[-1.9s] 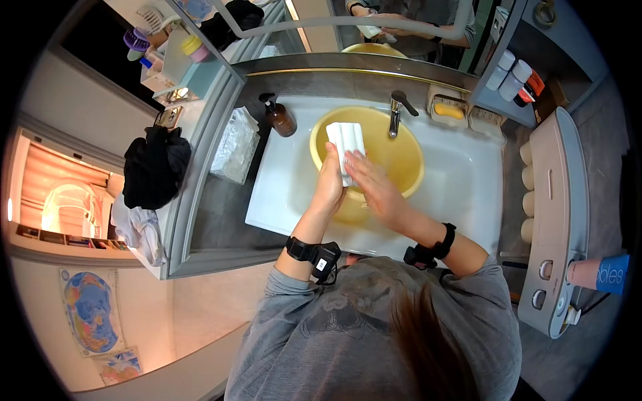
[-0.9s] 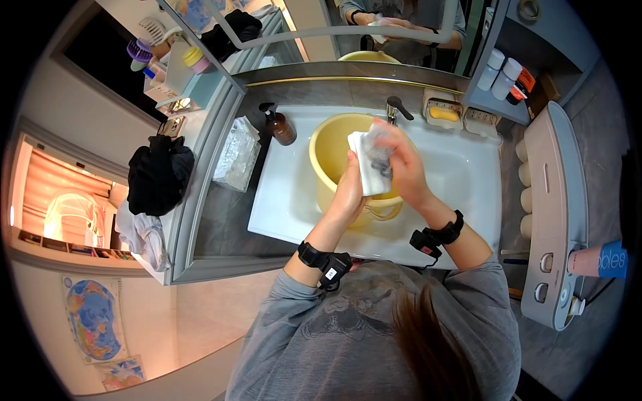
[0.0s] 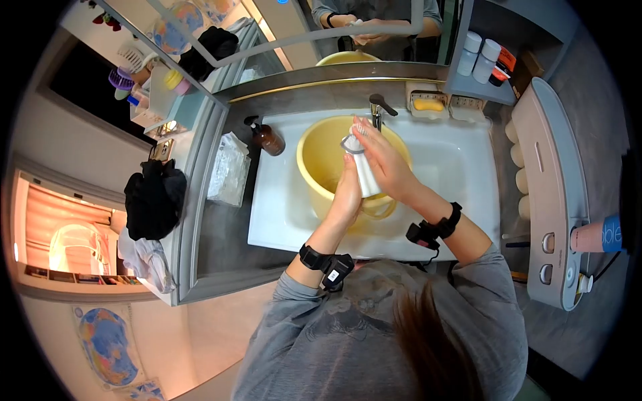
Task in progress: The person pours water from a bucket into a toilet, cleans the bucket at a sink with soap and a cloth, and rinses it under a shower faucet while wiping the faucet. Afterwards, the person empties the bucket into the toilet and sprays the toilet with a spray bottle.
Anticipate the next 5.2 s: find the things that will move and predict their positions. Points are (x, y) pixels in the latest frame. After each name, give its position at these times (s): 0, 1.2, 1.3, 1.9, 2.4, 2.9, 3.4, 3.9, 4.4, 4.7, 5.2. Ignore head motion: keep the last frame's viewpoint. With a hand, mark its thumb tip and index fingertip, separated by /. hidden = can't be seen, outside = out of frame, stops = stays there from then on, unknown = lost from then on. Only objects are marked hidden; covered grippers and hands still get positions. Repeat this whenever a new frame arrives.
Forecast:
white soap bar: (365, 172) (460, 153) (465, 143) (466, 112) stops
small grey cloth: (352, 143) (487, 184) (488, 183) (491, 188) (491, 190) (475, 175) (413, 167) (395, 180) (310, 187) (329, 216) (313, 211)
yellow plastic bucket: (343, 165) (343, 165) (343, 165) (343, 165) (343, 165) (343, 165) (353, 167) (320, 177) (334, 208) (338, 213) (334, 220)
left hand: (346, 151)/(366, 143) (447, 135)/(464, 141) (450, 128)/(466, 132) (469, 110)/(470, 109) (469, 110)/(474, 115) (437, 129)/(430, 120) (309, 169)/(299, 170) (282, 159)/(279, 154) (270, 229)/(267, 221) (276, 248)/(273, 241) (265, 259)/(263, 248)
right hand: (372, 151)/(360, 125) (496, 181)/(490, 168) (497, 181)/(493, 170) (497, 184)/(495, 177) (497, 186)/(495, 179) (482, 170)/(477, 163) (419, 159)/(413, 152) (402, 168)/(398, 160) (317, 178)/(310, 170) (324, 210)/(319, 205) (330, 221)/(316, 219)

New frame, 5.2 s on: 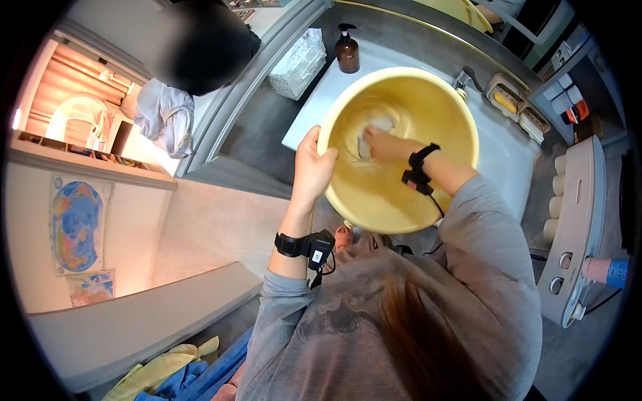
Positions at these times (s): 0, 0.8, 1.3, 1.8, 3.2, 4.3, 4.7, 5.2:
small grey cloth: (373, 135) (329, 145) (345, 186) (362, 153) (370, 121) (366, 178) (354, 177) (368, 185)
yellow plastic bucket: (397, 150) (379, 153) (382, 181) (379, 177) (387, 165) stops
left hand: (333, 148)/(337, 135) (308, 135)/(313, 119) (313, 150)/(320, 140) (307, 141)/(310, 133) (318, 133)/(323, 124) stops
right hand: (385, 153)/(369, 146) (354, 126)/(352, 118) (344, 178)/(328, 167) (372, 141)/(370, 137) (382, 133)/(380, 120) (368, 175)/(368, 168) (355, 175)/(355, 172) (339, 167)/(338, 168)

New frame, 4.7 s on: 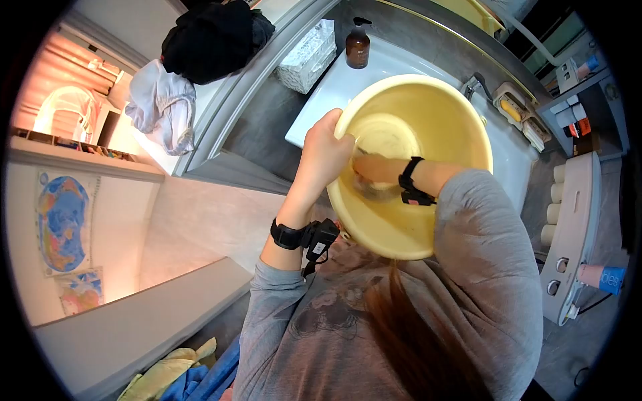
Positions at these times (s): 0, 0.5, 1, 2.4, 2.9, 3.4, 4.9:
small grey cloth: (361, 176) (376, 186) (391, 195) (355, 161) (390, 163) hidden hidden
yellow plastic bucket: (408, 165) (406, 163) (402, 162) (415, 159) (411, 153) (414, 138) (441, 142)
left hand: (346, 133)/(350, 124) (345, 132)/(347, 122) (338, 131)/(340, 123) (363, 121)/(355, 128) (371, 126)/(364, 127) (380, 126)/(375, 128) (406, 121)/(398, 126)
right hand: (363, 174)/(362, 171) (352, 168)/(349, 169) (397, 191)/(396, 191) (355, 151)/(360, 151) (391, 178)/(390, 170) (369, 173)/(355, 168) (385, 131)/(370, 129)

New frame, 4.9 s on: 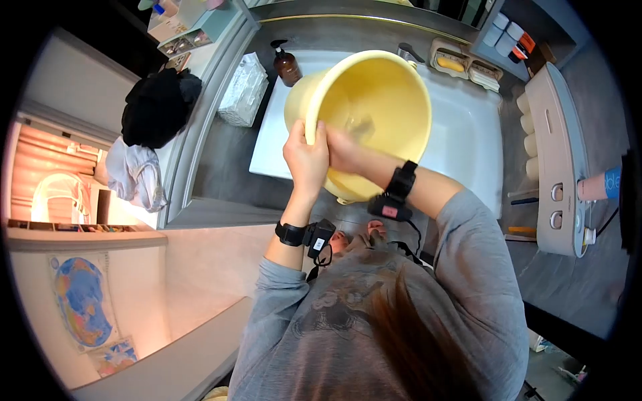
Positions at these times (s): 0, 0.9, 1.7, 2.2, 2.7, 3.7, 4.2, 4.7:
small grey cloth: hidden (340, 90) (364, 68) (364, 172) (381, 72) (420, 108) hidden hidden
yellow plastic bucket: (363, 122) (379, 139) (357, 135) (357, 121) (360, 121) (374, 141) (380, 156) (397, 174)
left hand: (321, 118)/(317, 125) (313, 117)/(316, 134) (295, 110)/(300, 128) (289, 102)/(298, 123) (281, 113)/(296, 129) (315, 109)/(317, 132) (328, 127)/(324, 149) (335, 132)/(338, 153)
right hand: (312, 133)/(298, 137) (333, 81)/(327, 85) (377, 72)/(371, 63) (375, 165)/(372, 159) (379, 61)/(375, 58) (387, 102)/(385, 94) (327, 135)/(321, 123) (333, 145)/(329, 136)

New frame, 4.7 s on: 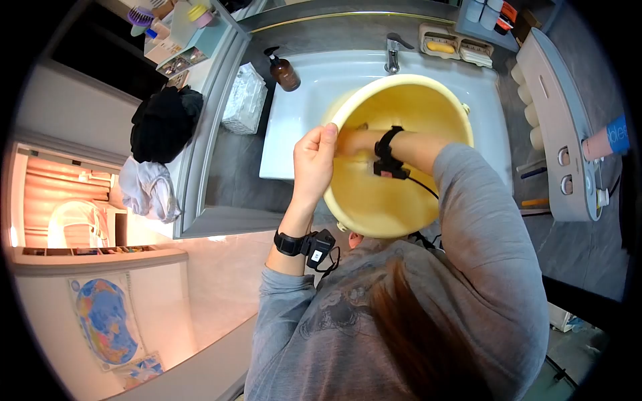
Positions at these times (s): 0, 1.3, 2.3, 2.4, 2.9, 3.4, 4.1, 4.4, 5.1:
small grey cloth: hidden hidden hidden hidden hidden (432, 247) (456, 359) (476, 362) (555, 326)
yellow plastic bucket: (396, 156) (371, 149) (356, 141) (352, 144) (376, 147) (462, 259) (479, 387) (496, 400) (573, 340)
left hand: (330, 124)/(336, 144) (312, 113)/(324, 127) (310, 114)/(315, 134) (314, 118)/(315, 138) (337, 125)/(329, 145) (430, 200)/(416, 218) (500, 364)/(487, 367) (517, 379)/(507, 378) (585, 315)/(579, 318)
right hand: (336, 141)/(331, 133) (340, 173)/(328, 160) (337, 118)/(331, 109) (365, 116)/(358, 107) (334, 173)/(331, 176) (419, 269)/(419, 267) (443, 368)/(451, 355) (470, 361)/(472, 352) (556, 330)/(551, 328)

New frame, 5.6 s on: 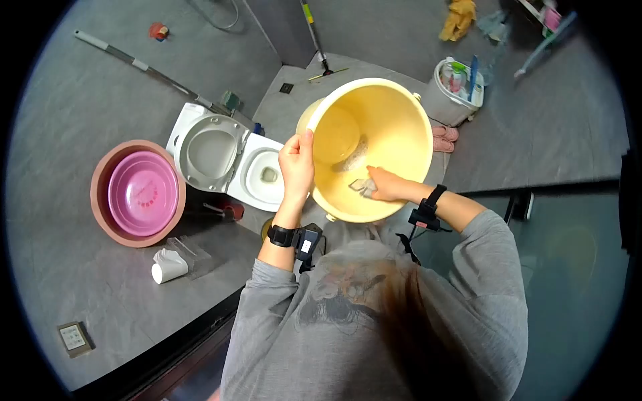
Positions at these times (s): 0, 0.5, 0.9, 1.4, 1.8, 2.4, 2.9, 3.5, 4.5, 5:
small grey cloth: (364, 186) (349, 83) (313, 33) (289, 15) outside outside outside outside outside outside
yellow plastic bucket: (367, 149) (328, 59) (297, 22) (279, 12) (251, 8) (241, 0) outside stops
left hand: (307, 127)/(313, 145) (285, 56)/(292, 70) (261, 27)/(270, 36) (254, 23)/(256, 25) (229, 22)/(229, 23) (219, 12)/(220, 13) (222, 11)/(223, 12) (222, 8)/(223, 8) stops
right hand: (368, 189)/(366, 172) (352, 89)/(348, 87) (308, 33)/(313, 34) (285, 17)/(291, 18) outside outside outside outside outside outside

